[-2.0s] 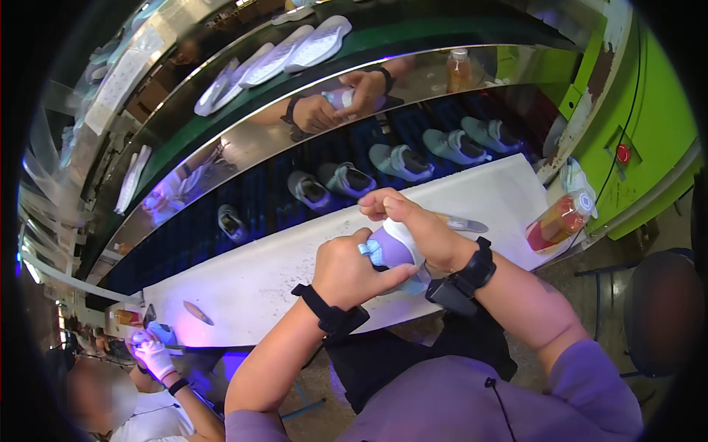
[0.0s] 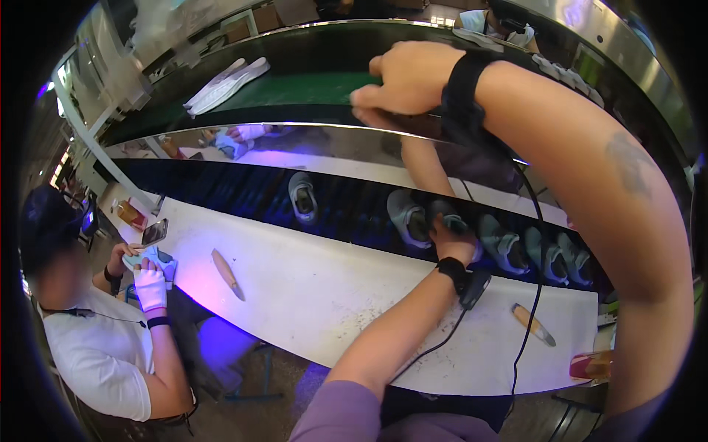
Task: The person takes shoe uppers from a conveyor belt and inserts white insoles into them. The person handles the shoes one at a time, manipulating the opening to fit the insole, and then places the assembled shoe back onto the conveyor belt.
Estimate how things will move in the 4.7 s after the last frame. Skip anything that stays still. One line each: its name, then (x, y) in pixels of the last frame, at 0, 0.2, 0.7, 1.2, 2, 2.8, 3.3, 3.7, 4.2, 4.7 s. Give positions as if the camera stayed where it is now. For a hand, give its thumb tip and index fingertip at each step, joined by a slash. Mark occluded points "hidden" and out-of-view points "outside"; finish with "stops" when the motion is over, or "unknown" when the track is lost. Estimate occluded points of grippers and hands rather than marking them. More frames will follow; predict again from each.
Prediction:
light blue shoe upper: (451, 224) (489, 279) (434, 363) (474, 342) (536, 400) (531, 404) (536, 395) (539, 393) (512, 402) (514, 390)
white and purple sole: hidden (449, 48) (632, 141) (530, 371) (501, 410) (488, 438) (509, 428) (510, 413) (460, 431) (464, 423)
left hand: (469, 232)/(442, 213) (475, 289)/(477, 250) (438, 386)/(464, 370) (466, 342)/(462, 321) (498, 422)/(487, 412) (486, 437)/(476, 434) (503, 428)/(502, 420) (506, 419)/(500, 408) outside/(449, 415) (478, 432)/(468, 414)
right hand: (376, 94)/(373, 65) (456, 50)/(452, 41) (666, 166)/(659, 160) (549, 364)/(544, 364) (513, 420)/(519, 406) outside/(517, 425) (540, 414)/(519, 408) (534, 409)/(526, 398) (469, 428)/(486, 411) (467, 423)/(488, 407)

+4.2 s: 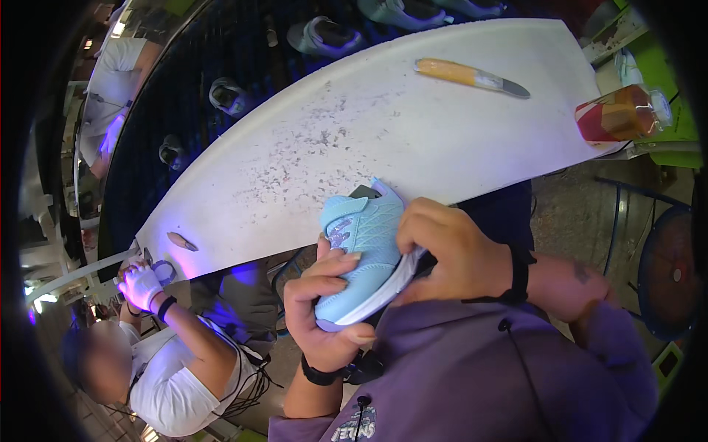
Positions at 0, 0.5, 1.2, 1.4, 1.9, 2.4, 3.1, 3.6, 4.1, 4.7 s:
light blue shoe upper: (361, 252) (363, 237) (352, 192) (388, 145) (312, 202) (324, 209) (364, 213) (367, 186) hidden hidden
white and purple sole: (378, 296) (379, 280) (379, 227) (433, 123) (334, 180) (341, 179) (374, 254) (374, 218) hidden hidden
left hand: (375, 337)/(324, 283) (389, 300)/(345, 277) (334, 248)/(301, 185) (413, 201)/(337, 114) (367, 229)/(329, 176) (372, 226)/(325, 193) (378, 277)/(325, 207) (317, 232)/(288, 162) (46, 166)/(52, 138) (298, 200)/(296, 193)
right hand: (399, 287)/(407, 254) (398, 277)/(407, 247) (398, 170)/(391, 128) (425, 34)/(379, 87) (333, 224)/(306, 184) (344, 222)/(301, 147) (396, 237)/(378, 165) (412, 222)/(397, 160) unknown

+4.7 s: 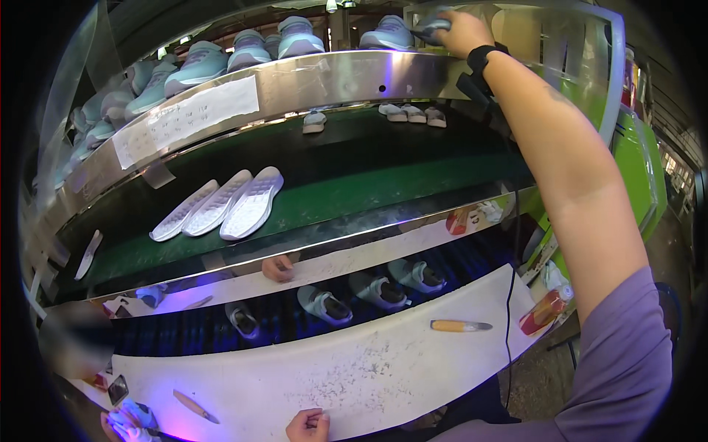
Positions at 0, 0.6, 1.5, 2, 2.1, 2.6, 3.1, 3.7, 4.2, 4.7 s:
light blue shoe upper: (431, 27) (438, 33) (449, 44) (449, 44) (449, 44) (449, 44) (449, 44) (449, 44) (449, 44) hidden
light blue shoe upper: (379, 291) (379, 291) (379, 291) (379, 291) (379, 291) (351, 290) (416, 379) (417, 365) (449, 380) (483, 371)
white and purple sole: (218, 202) (218, 202) (239, 218) (352, 171) (354, 190) (362, 194) (393, 192) (503, 350) (498, 369) (497, 386)
left hand: (324, 415)/(320, 410) (343, 421)/(335, 419) (335, 414)/(330, 413) (359, 364)/(347, 361) (372, 329)/(356, 323) (373, 294)/(352, 282) (385, 384)/(386, 356) (432, 378)/(421, 356) (439, 381)/(419, 366) (489, 399)/(470, 391)
right hand: (426, 28)/(446, 14) (278, 92)/(276, 74) (243, 233)/(254, 211) (381, 187)/(381, 177) (371, 216)/(372, 201) (376, 227)/(384, 211) (422, 222)/(420, 215) (514, 347)/(509, 346) (503, 355)/(504, 358) (505, 376)/(499, 377)

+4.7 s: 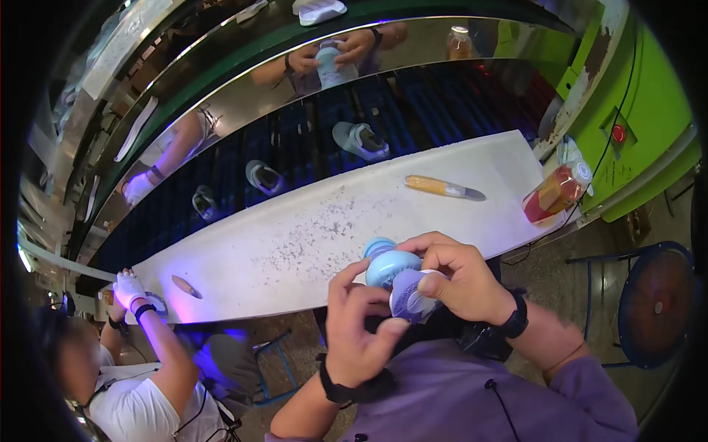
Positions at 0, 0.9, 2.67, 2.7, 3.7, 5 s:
light blue shoe upper: (389, 265) (395, 291) (395, 288) (395, 288) (348, 289) (320, 252)
white and purple sole: (414, 295) (417, 337) (392, 342) (390, 342) (344, 322) (354, 217)
left hand: (401, 311)/(378, 289) (412, 346)/(386, 339) (406, 365)/(361, 320) (402, 363)/(359, 323) (349, 333)/(323, 293) (329, 271)/(313, 241)
right hand: (419, 285)/(427, 283) (420, 345)/(440, 320) (400, 344)/(413, 322) (398, 342)/(411, 319) (364, 318)/(373, 300) (354, 228)/(335, 196)

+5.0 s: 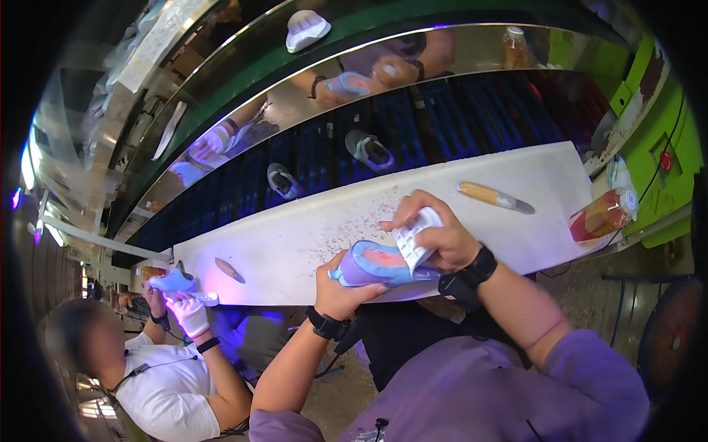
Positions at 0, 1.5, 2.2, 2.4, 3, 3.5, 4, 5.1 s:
light blue shoe upper: (376, 266) (390, 269) hidden hidden hidden hidden hidden hidden
white and purple sole: (416, 240) (393, 292) hidden hidden hidden hidden hidden hidden
light blue shoe upper: (370, 150) (370, 150) (375, 151) (366, 157) (427, 254) (413, 250) (416, 233) (448, 292)
white and purple sole: (306, 30) (306, 30) (306, 30) (306, 30) (279, 51) (524, 240) (500, 270) (464, 329)
left hand: (386, 287)/(368, 255) (382, 298)/(366, 255) (381, 172)/(362, 165) (385, 150)/(346, 148) (381, 266)/(397, 227) (445, 279)/(434, 239) (445, 255)/(434, 228) (458, 342)/(431, 333)
right hand: (415, 250)/(397, 218) (417, 294)/(409, 243) unknown

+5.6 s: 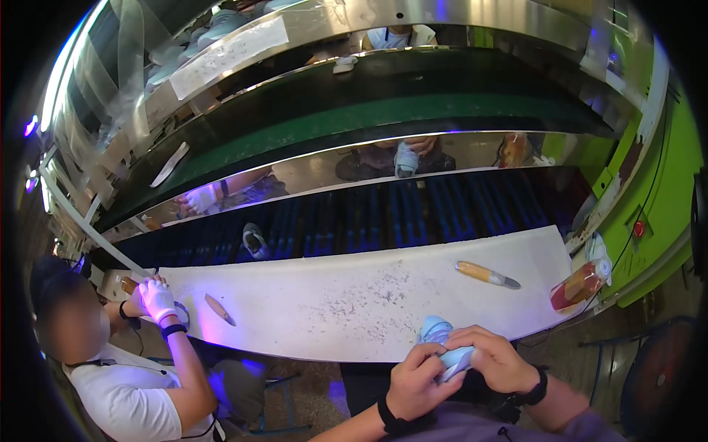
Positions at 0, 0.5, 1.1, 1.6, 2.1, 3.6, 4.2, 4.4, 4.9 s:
light blue shoe upper: (446, 345) (467, 333) (412, 357) (410, 352) (402, 348) (422, 289) (395, 295) (393, 307) (438, 284)
white and purple sole: (457, 366) (472, 354) (422, 380) (416, 376) (404, 371) (441, 273) (412, 279) (438, 285) (450, 266)
left hand: (460, 374)/(441, 371) (469, 362)/(450, 353) (422, 395)/(393, 368) (417, 391)/(396, 366) (392, 386)/(389, 358) (432, 316)/(416, 289) (410, 321)/(399, 293) (399, 322)/(385, 297) (448, 310)/(420, 285)
right hand: (471, 354)/(455, 342) (490, 336)/(469, 332) (423, 388)/(440, 366) (420, 382)/(435, 362) (409, 372)/(424, 355) (423, 300)/(412, 253) (407, 301)/(398, 279) (432, 289)/(426, 260) (445, 274)/(432, 241)

